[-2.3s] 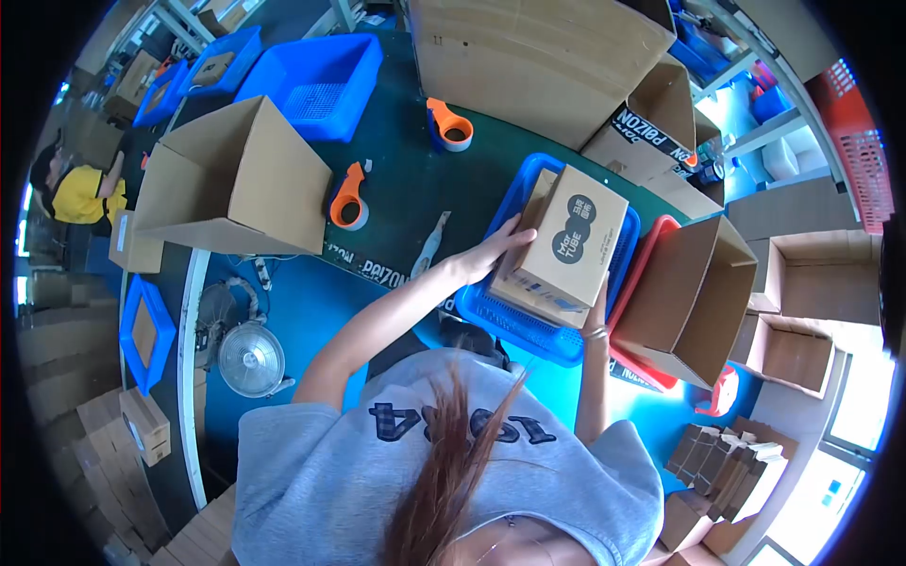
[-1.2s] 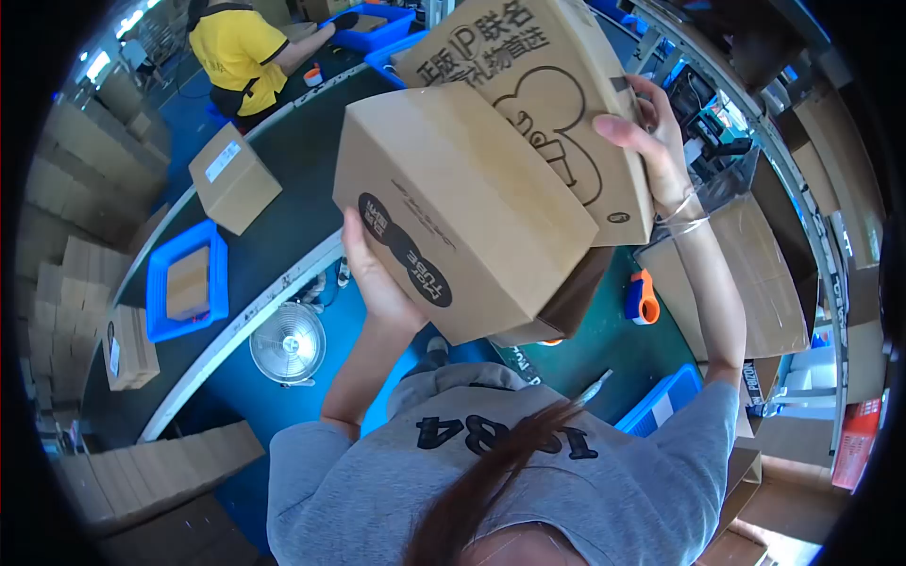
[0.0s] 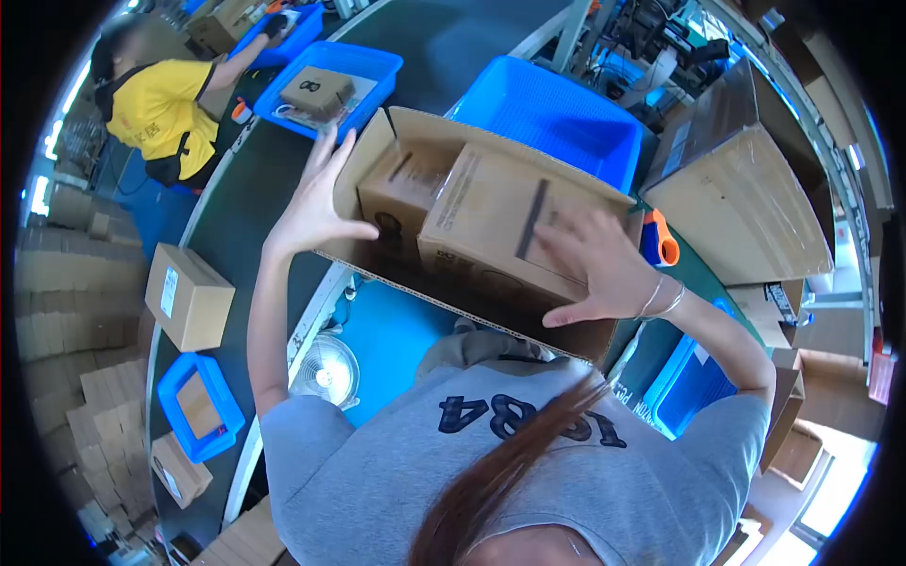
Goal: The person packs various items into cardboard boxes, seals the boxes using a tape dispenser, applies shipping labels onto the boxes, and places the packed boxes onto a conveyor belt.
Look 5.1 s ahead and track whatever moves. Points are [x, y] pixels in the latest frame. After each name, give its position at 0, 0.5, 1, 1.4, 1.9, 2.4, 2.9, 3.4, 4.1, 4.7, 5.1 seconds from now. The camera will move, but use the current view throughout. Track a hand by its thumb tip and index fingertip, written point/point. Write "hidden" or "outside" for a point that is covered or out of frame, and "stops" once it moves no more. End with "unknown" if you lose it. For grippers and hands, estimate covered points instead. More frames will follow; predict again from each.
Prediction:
plain cardboard shipping carton: [474, 233] [526, 206] [537, 222] [498, 228] [491, 234] [482, 242] [480, 242] [524, 318] [543, 305] [555, 262] [524, 234]
orange and blue tape dispenser: [592, 334] [592, 334] [602, 261] [638, 238] [500, 231] [497, 233] [575, 309] [621, 298] [565, 325] [582, 306] [594, 306]
white shipping label: [701, 354] [701, 354] [701, 354] [701, 354] [701, 354] [701, 354] [701, 354] [701, 354] [701, 354] [701, 354] [699, 325]
left hand: [361, 216]/[350, 126] [498, 279]/[487, 226] [526, 234]/[533, 180] [501, 238]/[504, 187] [455, 197]/[464, 202] [383, 185]/[378, 176] [404, 228]/[398, 179] [480, 376]/[433, 365] [530, 304]/[529, 297] [566, 219]/[558, 179] [506, 204]/[486, 177]
right hand: [554, 293]/[556, 213] [529, 226]/[533, 192] [604, 263]/[614, 269] [659, 243]/[641, 245] [524, 220]/[526, 228] [496, 213]/[520, 227] [571, 305]/[589, 311] [640, 303]/[622, 294] [604, 363]/[606, 365] [593, 309]/[600, 296] [720, 323]/[722, 335]

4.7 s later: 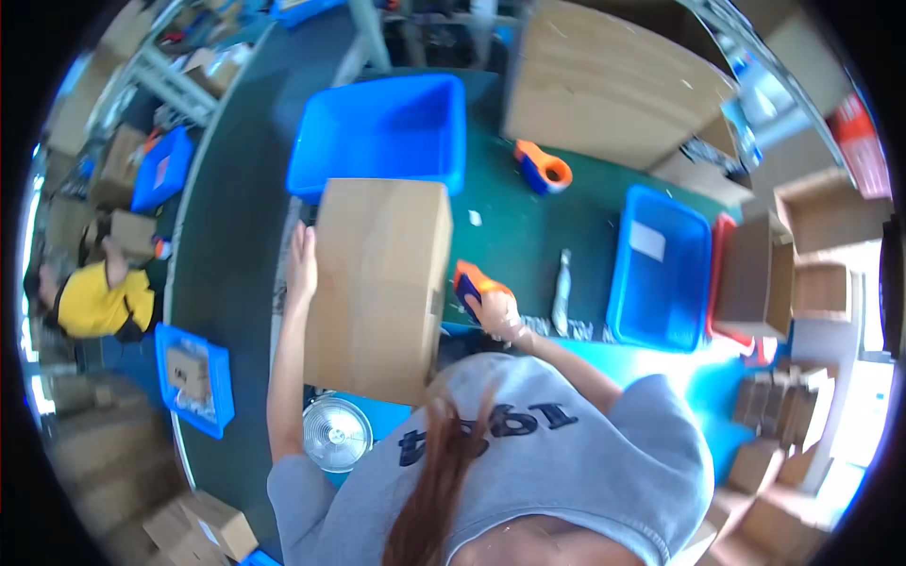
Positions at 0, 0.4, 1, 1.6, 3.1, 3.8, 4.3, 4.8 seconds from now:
plain cardboard shipping carton: [378, 287] [350, 275] [297, 304] [288, 289] stops
white shipping label: [647, 241] [640, 232] [673, 243] [508, 185] [457, 224] [340, 300] [326, 361] [313, 394]
blue basket with small box and packets: [193, 379] [193, 379] [193, 379] [197, 442] [375, 138] stops
left hand: [356, 251]/[330, 224] [303, 271]/[283, 258] [234, 306]/[225, 302] [215, 432]/[222, 433] [303, 174]/[301, 152] [309, 249]/[319, 249] [265, 332]/[274, 334] [271, 392]/[273, 399]
right hand: [469, 296]/[473, 279] [650, 224]/[661, 234] [660, 241]/[662, 247] [486, 191]/[501, 186] [437, 230]/[453, 211] [327, 247]/[324, 240] [280, 329]/[275, 324] [264, 329]/[260, 326]

